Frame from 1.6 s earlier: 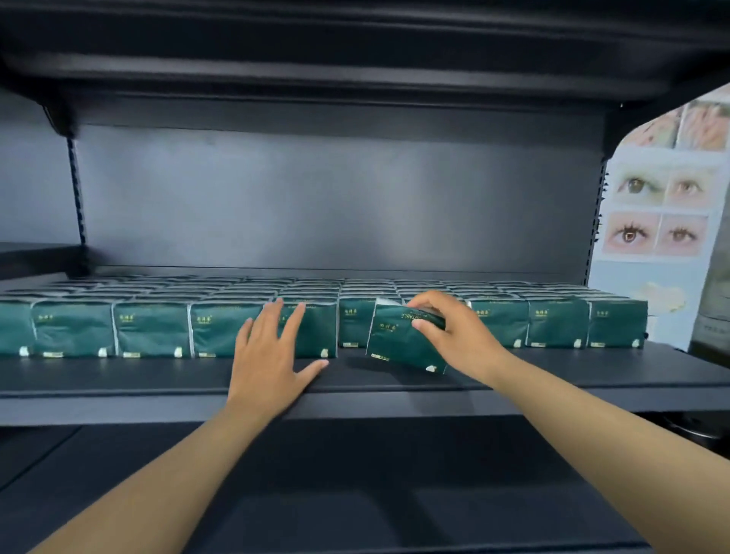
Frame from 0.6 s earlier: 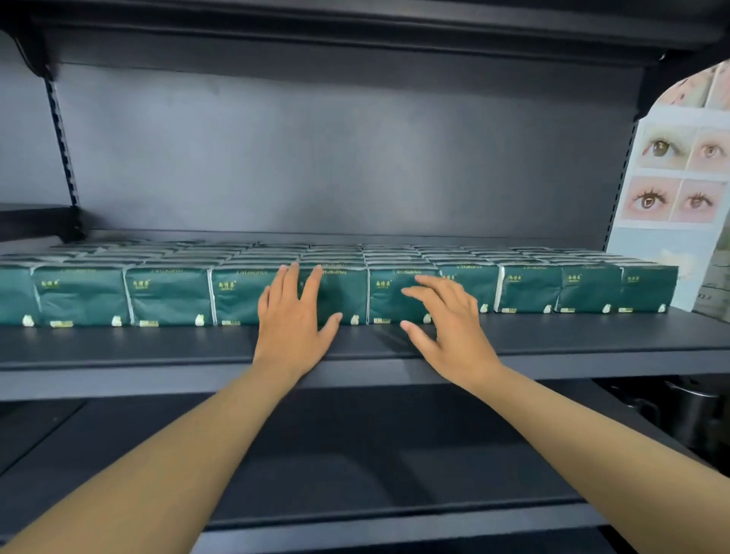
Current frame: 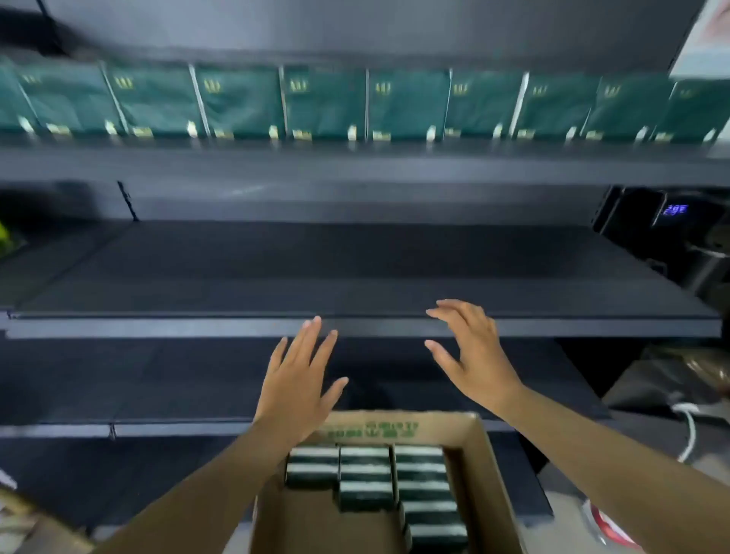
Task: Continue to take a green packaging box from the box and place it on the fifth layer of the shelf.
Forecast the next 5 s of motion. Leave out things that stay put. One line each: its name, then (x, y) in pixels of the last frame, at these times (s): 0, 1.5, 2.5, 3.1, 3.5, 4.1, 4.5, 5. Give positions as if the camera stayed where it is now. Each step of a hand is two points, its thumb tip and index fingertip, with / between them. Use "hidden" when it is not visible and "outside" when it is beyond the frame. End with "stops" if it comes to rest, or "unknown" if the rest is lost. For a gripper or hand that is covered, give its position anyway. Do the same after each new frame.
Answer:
green tissue pack: (436, 537) (426, 522) (505, 83) (485, 99) stops
left hand: (345, 380)/(329, 345) (348, 545)/(330, 521) (410, 143)/(395, 95) (418, 120)/(404, 79) (400, 163)/(389, 127) (271, 463)/(259, 444) (268, 500)/(263, 461) (269, 497)/(268, 463)
right hand: (429, 345)/(427, 318) (437, 524)/(422, 503) (524, 77)/(496, 55) (471, 111)/(471, 68) (470, 117)/(490, 62) (334, 401)/(339, 367) (326, 498)/(330, 465) (321, 480)/(319, 456)

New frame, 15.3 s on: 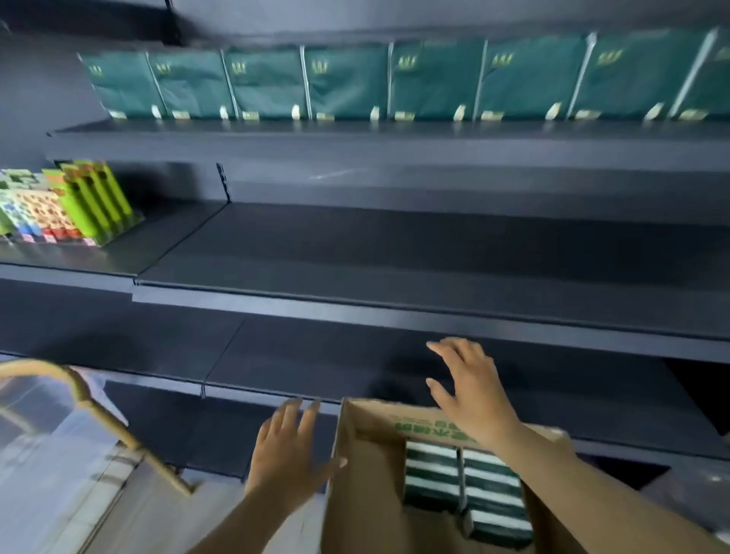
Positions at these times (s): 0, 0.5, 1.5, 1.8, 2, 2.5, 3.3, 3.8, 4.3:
green tissue pack: (431, 493) (431, 493) (429, 495) (454, 504) (503, 517) outside outside outside outside
left hand: (351, 447)/(319, 391) (359, 465)/(351, 429) (360, 476)/(341, 446) (376, 505)/(357, 441) (417, 518)/(397, 438) (667, 464)/(618, 338) outside outside outside
right hand: (428, 378)/(429, 344) (411, 464)/(415, 438) (436, 508)/(428, 488) (462, 510)/(456, 489) (514, 520)/(506, 494) outside outside outside outside

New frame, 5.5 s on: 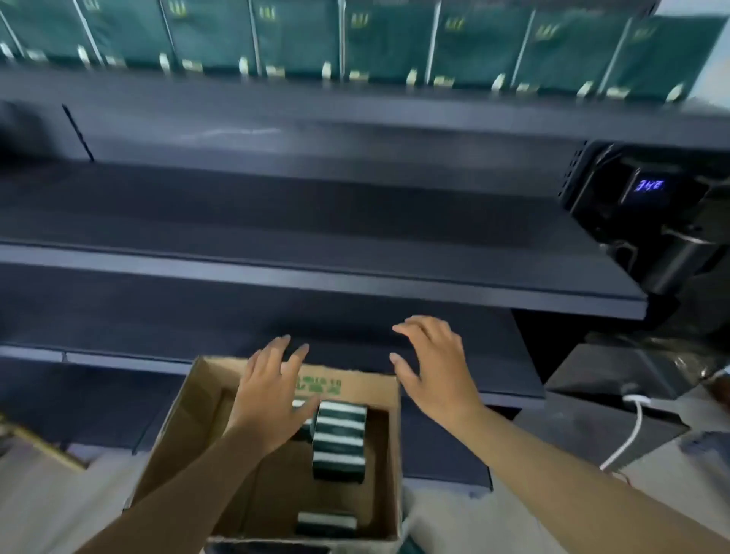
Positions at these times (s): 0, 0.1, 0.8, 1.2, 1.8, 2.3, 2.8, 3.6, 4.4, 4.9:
green tissue pack: (339, 466) (339, 466) (333, 466) (331, 465) (299, 413) (88, 279) outside outside stops
left hand: (323, 398)/(302, 361) (310, 443)/(292, 409) (290, 493)/(278, 480) (290, 493)/(279, 479) (250, 452)/(224, 408) (15, 320)/outside outside outside outside outside
right hand: (391, 357)/(391, 333) (368, 394)/(368, 371) (337, 479)/(332, 455) (342, 475)/(330, 455) (309, 410)/(298, 392) (109, 279)/(84, 252) outside outside outside outside/(11, 3)

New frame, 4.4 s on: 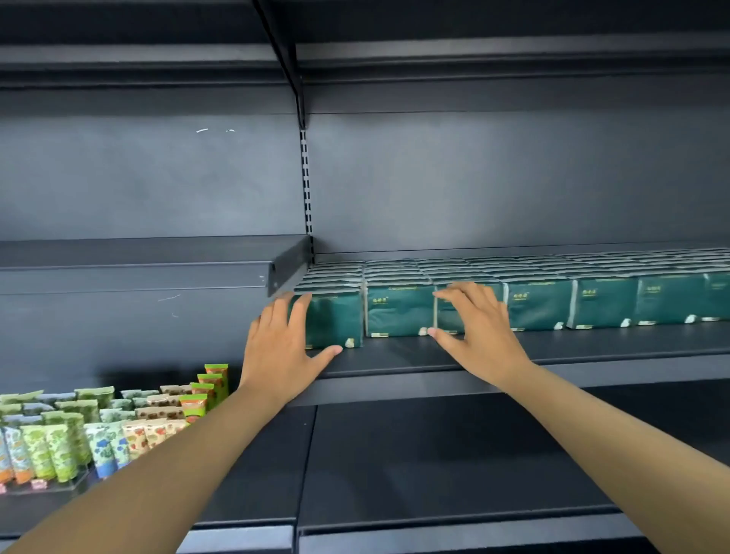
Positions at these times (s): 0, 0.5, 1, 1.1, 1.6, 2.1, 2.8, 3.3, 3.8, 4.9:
green tissue pack: outside outside outside outside outside outside outside outside (666, 441) (397, 312)
left hand: (339, 350)/(306, 301) (566, 435)/(504, 361) outside outside outside outside outside outside (521, 454)/(457, 354) (389, 333)/(360, 283)
right hand: (435, 329)/(439, 293) (727, 414)/(711, 357) outside outside outside outside outside outside (638, 397)/(610, 377) (413, 316)/(407, 282)

